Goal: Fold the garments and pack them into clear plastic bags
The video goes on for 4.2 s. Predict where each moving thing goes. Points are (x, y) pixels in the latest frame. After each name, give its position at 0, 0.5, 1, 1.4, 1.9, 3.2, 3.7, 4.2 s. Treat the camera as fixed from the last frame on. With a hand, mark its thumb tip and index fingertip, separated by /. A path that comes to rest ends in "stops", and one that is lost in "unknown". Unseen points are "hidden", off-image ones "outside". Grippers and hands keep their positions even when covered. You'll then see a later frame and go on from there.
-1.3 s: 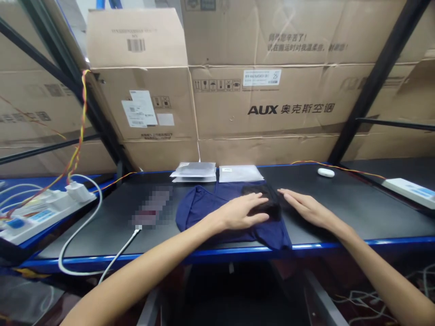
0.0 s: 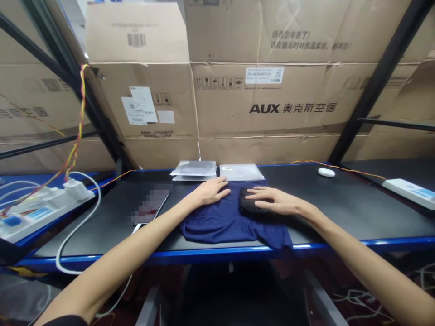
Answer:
black garment: (256, 203) (256, 204) (255, 202) (256, 202) (250, 195) (237, 193) (235, 188) hidden
clear plastic bag: (241, 172) (241, 174) (237, 178) (234, 179) (237, 180) stops
left hand: (229, 191)/(229, 183) (223, 190)/(231, 186) (224, 196)/(233, 194) (222, 190)/(220, 194) (224, 192)/(226, 186) (222, 194)/(228, 197) stops
right hand: (256, 206)/(245, 198) (262, 221)/(245, 198) (263, 210)/(247, 198) (262, 207)/(250, 199) (254, 204)/(243, 195) (236, 200)/(229, 189) (231, 188)/(233, 185) unknown

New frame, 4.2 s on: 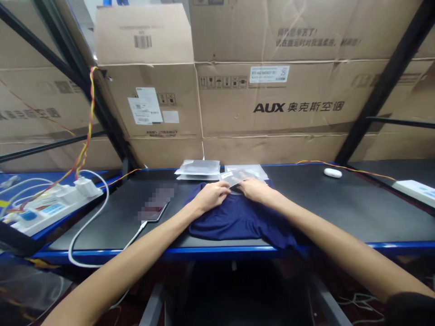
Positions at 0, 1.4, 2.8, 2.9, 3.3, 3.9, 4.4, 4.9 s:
clear plastic bag: (242, 177) (238, 179) (239, 184) (239, 184) (244, 188) (248, 190) (223, 162) (199, 161)
left hand: (226, 193)/(232, 195) (217, 185)/(223, 183) (237, 198)/(236, 199) (235, 196)/(234, 198) (219, 188)/(218, 191) (228, 195)/(242, 184) (210, 170)/(218, 159) (199, 171)/(200, 161)

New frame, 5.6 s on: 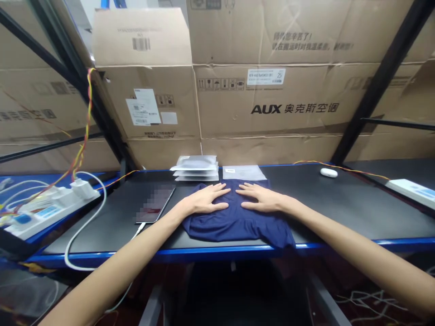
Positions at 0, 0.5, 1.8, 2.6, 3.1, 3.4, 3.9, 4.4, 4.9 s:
navy blue garment: (235, 216) (235, 215) (237, 216) (239, 213) (236, 211) (237, 202) (235, 201) (231, 201) (230, 200)
left hand: (226, 208)/(231, 190) (225, 192)/(227, 185) (217, 190)/(224, 192) (212, 207)/(215, 205) (197, 220)/(199, 222) (200, 196)/(195, 203) (196, 198)/(193, 194) (196, 200)/(193, 200) (199, 186)/(201, 181)
right hand: (242, 208)/(235, 192) (246, 195)/(240, 186) (265, 190)/(261, 192) (270, 211)/(262, 208) (289, 228)/(283, 229) (285, 199)/(283, 200) (279, 201)/(277, 192) (231, 219)/(223, 205) (258, 210)/(251, 198)

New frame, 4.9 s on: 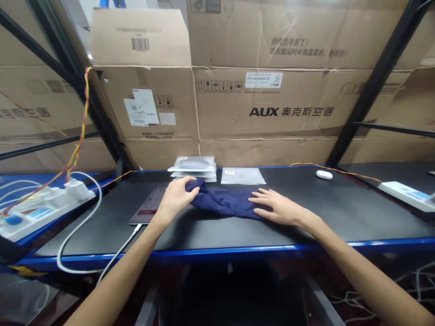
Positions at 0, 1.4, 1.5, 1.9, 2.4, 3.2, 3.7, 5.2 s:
navy blue garment: (228, 201) (229, 200) (227, 199) (242, 202) (238, 207) (241, 202) (247, 201) (240, 198)
left hand: (197, 187)/(198, 182) (206, 196)/(202, 196) (206, 190)/(204, 187) (246, 219)/(253, 213) (218, 214)/(218, 196) (226, 196)/(230, 185) (222, 191)/(223, 192) (227, 195)/(234, 191)
right hand: (255, 212)/(248, 199) (259, 203)/(251, 189) (265, 203)/(259, 190) (269, 207)/(264, 197) (245, 204)/(237, 192) (245, 217)/(234, 200) (258, 213)/(239, 196) (241, 204)/(233, 191)

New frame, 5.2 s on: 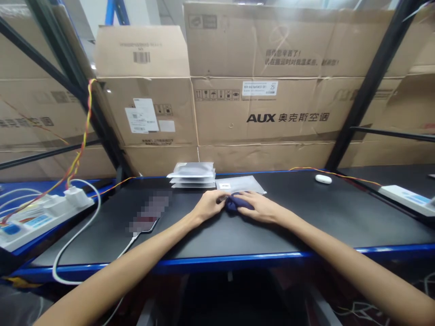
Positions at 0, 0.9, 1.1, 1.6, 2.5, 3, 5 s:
navy blue garment: (239, 204) (236, 195) (237, 197) (236, 196) (235, 193) (238, 191) (244, 196)
clear plastic bag: (241, 186) (238, 186) (239, 186) (239, 186) (235, 190) (237, 191) (242, 196)
left hand: (226, 201)/(232, 197) (224, 199)/(227, 197) (222, 198)/(225, 197) (222, 200)/(227, 199) (210, 195)/(221, 190) (224, 201)/(229, 198) (227, 204)/(238, 195)
right hand: (240, 210)/(232, 196) (233, 198)/(236, 193) (237, 207)/(232, 198) unknown

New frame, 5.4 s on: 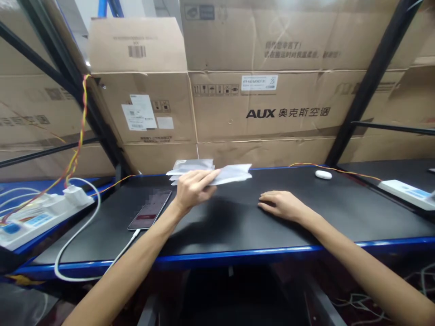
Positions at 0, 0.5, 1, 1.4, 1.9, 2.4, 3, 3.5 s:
clear plastic bag: (228, 174) (196, 160) stops
left hand: (212, 182)/(219, 172) (191, 170)/(194, 162) (212, 184)/(214, 178) (228, 211)/(227, 193) (227, 211)/(227, 192) unknown
right hand: (261, 204)/(258, 202) (261, 204)/(257, 203) (253, 208)/(249, 199) (238, 210)/(233, 193) unknown

